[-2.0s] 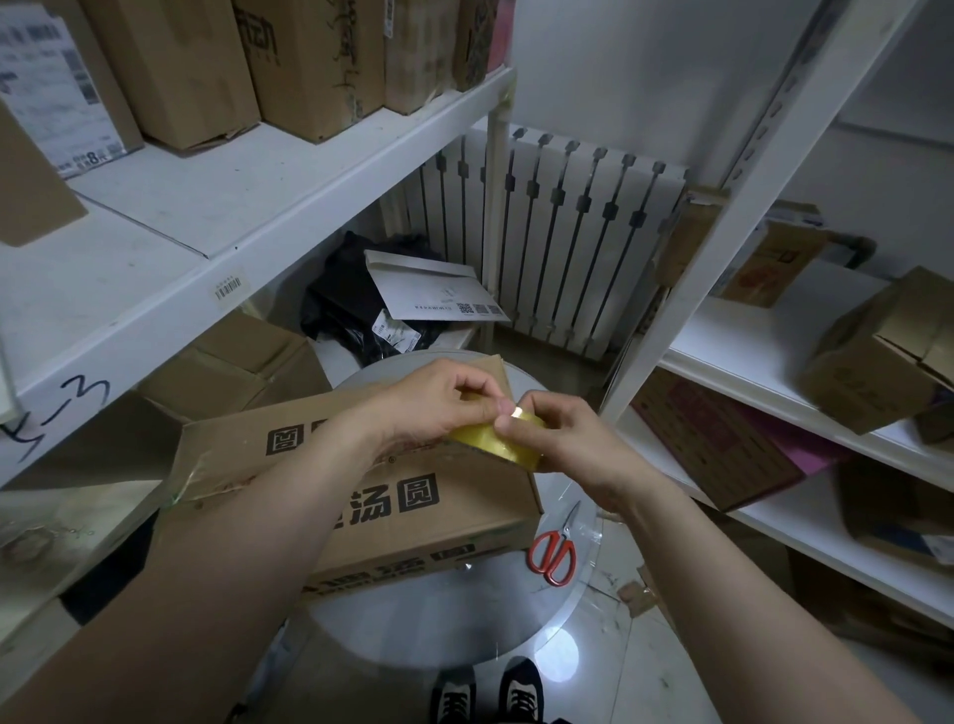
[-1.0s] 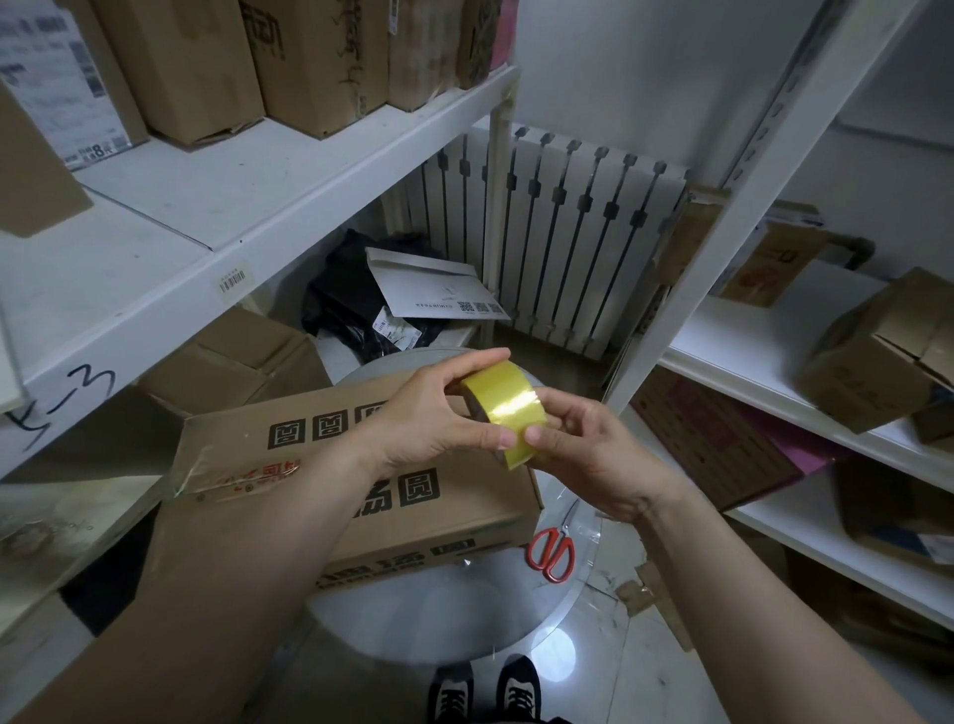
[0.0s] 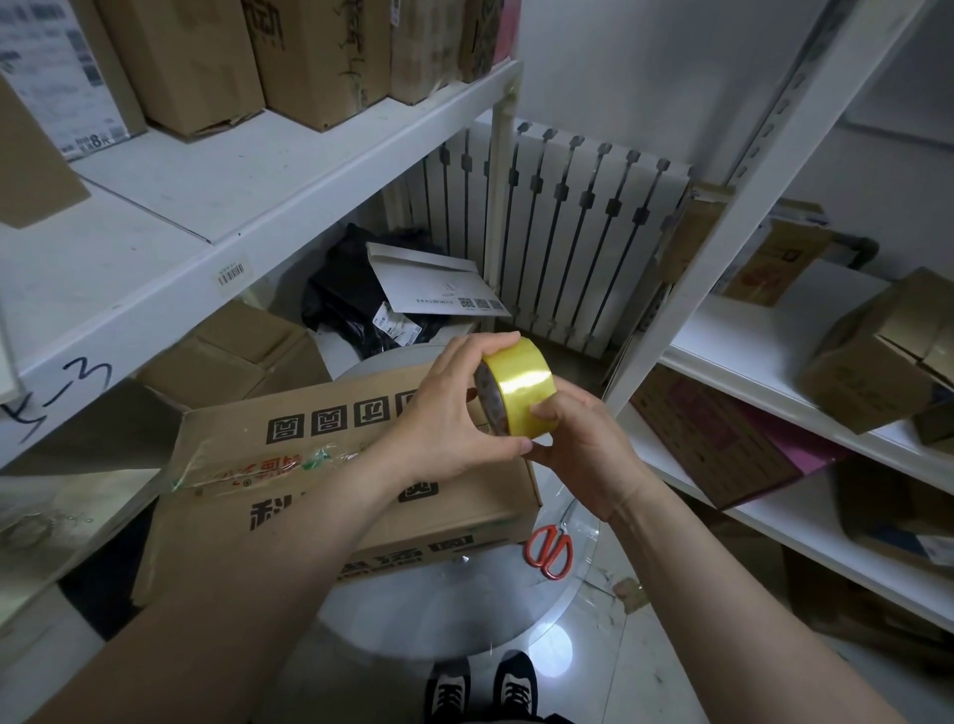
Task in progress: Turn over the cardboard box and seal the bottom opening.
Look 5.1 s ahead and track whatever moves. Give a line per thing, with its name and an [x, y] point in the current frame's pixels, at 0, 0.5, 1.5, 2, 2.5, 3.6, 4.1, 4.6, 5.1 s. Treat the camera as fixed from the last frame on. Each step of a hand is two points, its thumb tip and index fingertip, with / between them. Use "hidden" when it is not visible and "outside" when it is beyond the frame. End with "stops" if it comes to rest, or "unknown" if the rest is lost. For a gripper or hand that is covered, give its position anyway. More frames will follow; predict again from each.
yellow tape roll: [517, 388] [520, 392] [519, 386] [518, 388] [518, 395] [515, 398] [501, 408] [509, 403] [511, 390]
left hand: [530, 444]/[518, 335] [523, 450]/[527, 338] [524, 447]/[521, 338] [521, 448]/[515, 338] [522, 458]/[518, 346] [520, 462]/[512, 345] [505, 393]/[488, 346] [531, 441]/[503, 346] [531, 438]/[507, 333]
right hand: [530, 412]/[506, 402] [525, 389]/[502, 381] [528, 390]/[502, 375] [531, 405]/[507, 401] [533, 424]/[499, 411] [529, 436]/[501, 425] [504, 439]/[484, 410] [509, 395]/[499, 400] [512, 421]/[490, 401]

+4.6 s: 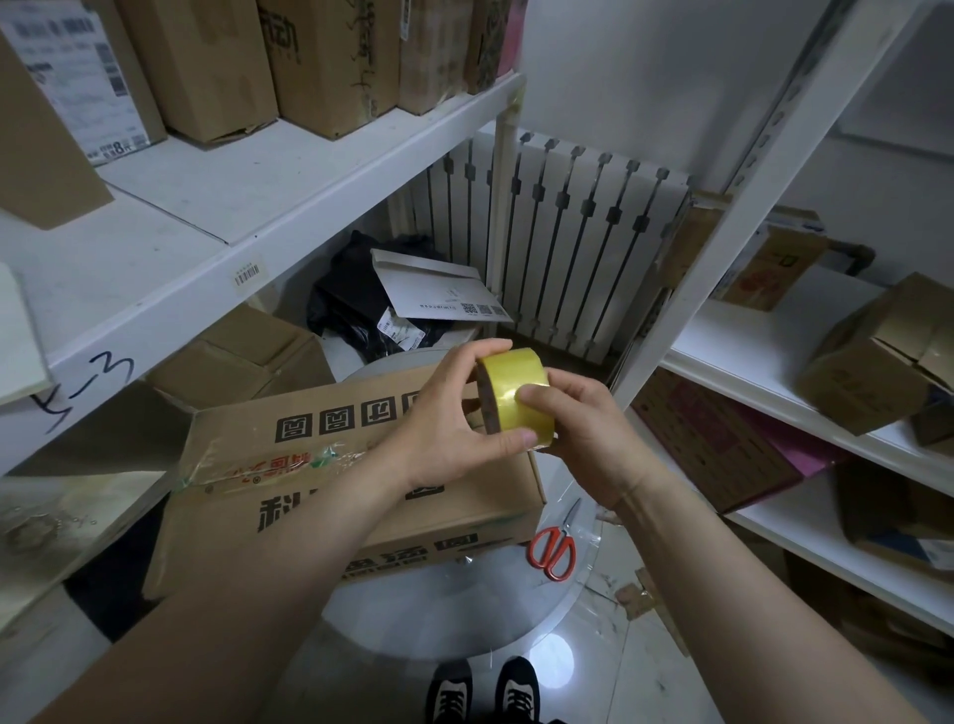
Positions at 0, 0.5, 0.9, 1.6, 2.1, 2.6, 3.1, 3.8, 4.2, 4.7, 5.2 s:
yellow tape roll: [516, 399] [518, 386] [524, 389] [524, 401] [517, 412] [514, 428] [513, 433] [512, 433] [523, 425] [522, 426] [522, 435]
left hand: [537, 434]/[509, 344] [537, 432]/[513, 331] [543, 444]/[525, 343] [529, 442]/[521, 371] [517, 409]/[515, 385] [516, 408]/[513, 405] [517, 411]/[516, 408] [518, 405]/[516, 404] [520, 414]/[528, 394] [521, 410]/[527, 398] [523, 427]/[526, 422]
right hand: [515, 391]/[506, 395] [519, 415]/[497, 396] [538, 360]/[507, 394] [530, 398]/[500, 405] [518, 421]/[496, 417] [510, 434]/[490, 424] [511, 435]/[493, 428] [507, 432]/[491, 424] [514, 417]/[499, 409] [515, 418]/[497, 402] [514, 434]/[495, 424]

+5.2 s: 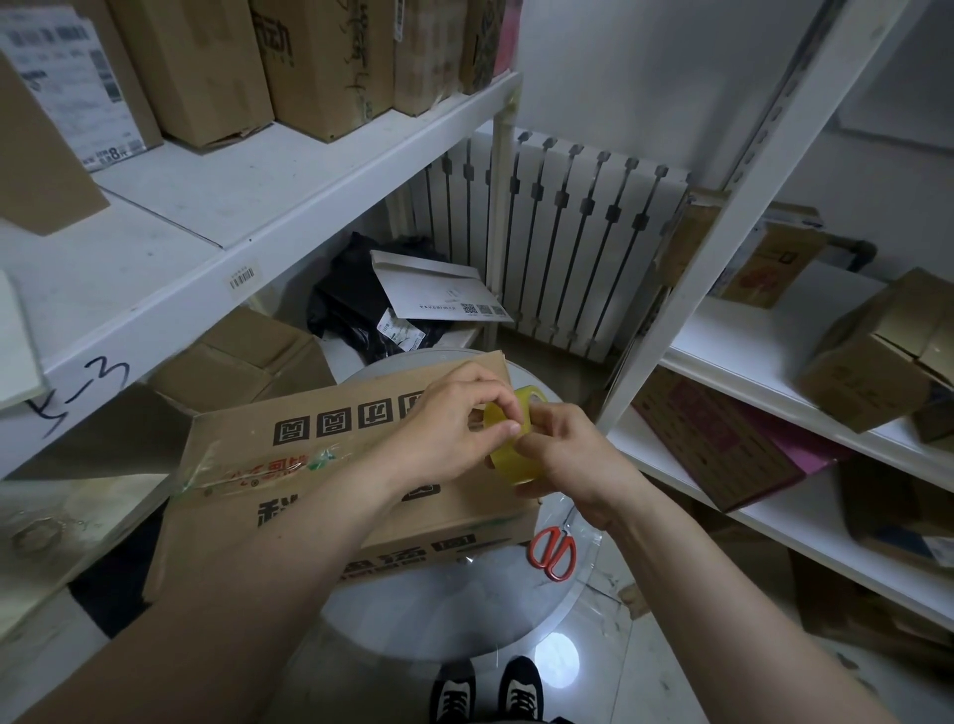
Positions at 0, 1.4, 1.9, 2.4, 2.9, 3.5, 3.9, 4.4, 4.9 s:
yellow tape roll: [517, 436] [524, 451] [533, 445] [540, 434] [548, 427] [571, 437] [572, 440] [566, 468] [580, 474]
left hand: [518, 427]/[520, 423] [516, 421]/[511, 420] [510, 403]/[503, 402] [513, 403]/[526, 373] [516, 397]/[534, 350] [511, 392]/[515, 384] [520, 370]/[519, 374] [521, 374]/[517, 375] [511, 334]/[508, 337]
right hand: [510, 435]/[490, 425] [518, 444]/[508, 446] [516, 412]/[513, 419] [537, 436]/[526, 421] [530, 413]/[545, 415] [538, 404]/[554, 385] [579, 409]/[577, 402] [559, 439]/[563, 443] [547, 426]/[573, 443]

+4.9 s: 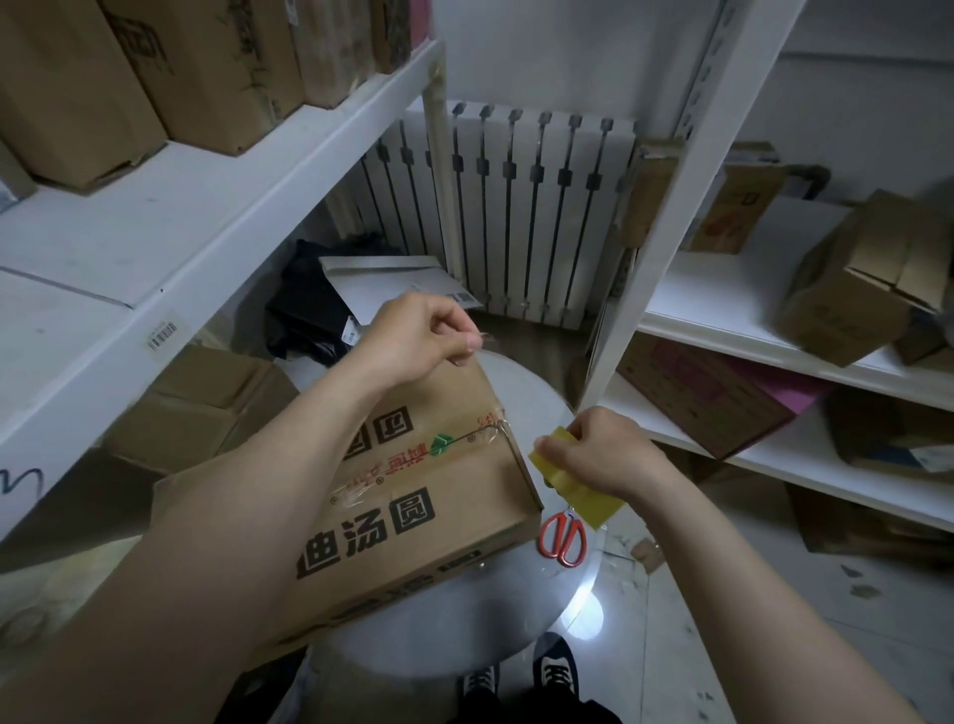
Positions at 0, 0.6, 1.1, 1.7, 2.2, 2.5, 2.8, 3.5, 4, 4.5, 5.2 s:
yellow tape roll: [578, 478] [544, 473] [579, 562] [550, 568] [542, 578] [543, 577] [543, 576] [541, 577] [541, 572] [538, 571] [538, 557]
left hand: [480, 340]/[477, 344] [435, 350]/[435, 357] [437, 323]/[437, 329] [462, 336]/[453, 341] [465, 338]/[459, 343] [465, 337]/[460, 342] [465, 340]/[459, 344] [463, 346]/[456, 354] [465, 350]/[459, 358] [451, 334]/[453, 354] [499, 546]/[505, 450]
right hand: [535, 431]/[565, 442] [543, 438]/[540, 458] [535, 480]/[568, 530] [534, 518]/[560, 538] [526, 507]/[561, 541] [529, 506]/[558, 545] [530, 507]/[557, 542] [530, 512]/[554, 545] [526, 504]/[555, 543] [524, 504]/[549, 548] [518, 496]/[545, 538]

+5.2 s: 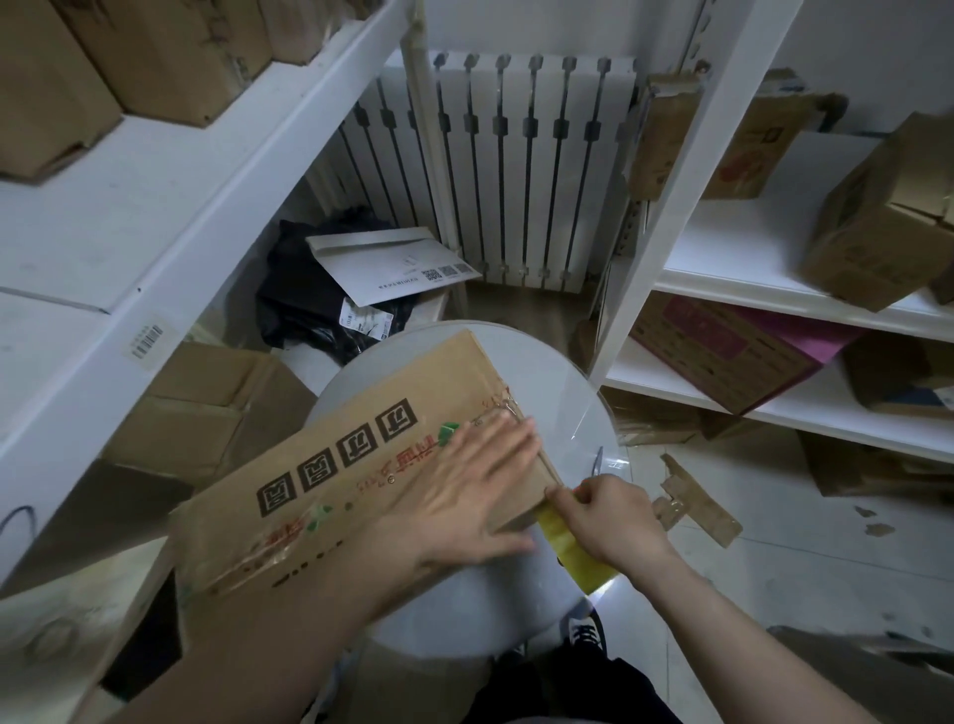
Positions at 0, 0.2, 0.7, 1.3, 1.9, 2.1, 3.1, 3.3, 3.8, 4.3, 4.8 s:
yellow tape roll: [578, 540] [583, 513] [587, 498] [591, 511] [570, 503] stops
red-handled scissors: [596, 469] [596, 469] [596, 469] [596, 469] [596, 469] [595, 471] [591, 477] [586, 480] [605, 469] [676, 462] [645, 459]
cardboard box with black Chinese lettering: [358, 491] [365, 482] [368, 475] [370, 479] [371, 483] [372, 480] [396, 475] [397, 475] [390, 477] [385, 484] [383, 482]
left hand: [537, 533]/[533, 431] [527, 494]/[549, 428] [527, 483]/[560, 421] [554, 455]/[552, 437] [558, 459]/[552, 438] [560, 455]/[558, 427] [555, 458]/[530, 445] [535, 468]/[532, 456] [541, 494]/[540, 492] [544, 498]/[554, 491] [545, 511]/[554, 495]
right hand: [550, 478]/[584, 520] [556, 450]/[585, 496] [572, 479]/[594, 496] [569, 477]/[589, 490] [558, 482]/[579, 494] [577, 473]/[577, 490] [588, 494]/[598, 491] [589, 494]/[599, 489] [600, 478]/[610, 487] [657, 487]/[669, 457] [626, 485]/[636, 460]

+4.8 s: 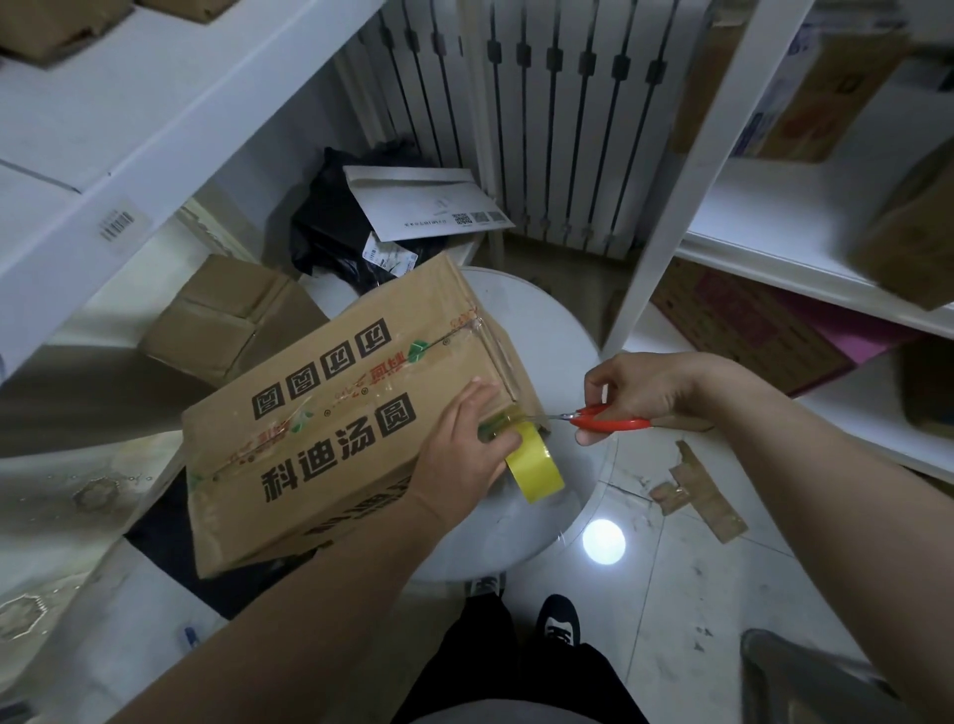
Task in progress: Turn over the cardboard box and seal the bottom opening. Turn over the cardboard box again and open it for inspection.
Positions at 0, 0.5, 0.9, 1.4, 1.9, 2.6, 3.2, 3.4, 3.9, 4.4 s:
yellow tape roll: [531, 458] [530, 462] [528, 490] [540, 488] [555, 469] [561, 473] stops
red-handled scissors: [593, 419] [563, 408] [562, 421] [598, 422] [565, 448] [540, 456] [579, 411] [570, 412] [550, 406] hidden
cardboard box with black Chinese lettering: [347, 402] [348, 402] [347, 402] [343, 408] [341, 408] [351, 399] [354, 386] [356, 384] [351, 404] [332, 414]
left hand: [498, 458]/[504, 442] [510, 446]/[528, 429] [520, 457]/[535, 429] [508, 453]/[532, 424] [500, 402]/[498, 339] [518, 406]/[499, 354] [463, 322]/[449, 288] [461, 320]/[450, 287] [283, 322]/[238, 311] [245, 356]/[241, 395]
right hand: [570, 442]/[593, 422] [555, 430]/[565, 404] [563, 439]/[572, 406] [558, 428]/[580, 445] [556, 469]/[573, 460] [535, 453]/[548, 470] [578, 415]/[596, 430] [574, 412]/[592, 419] [534, 331]/[538, 345] [474, 329]/[471, 379]

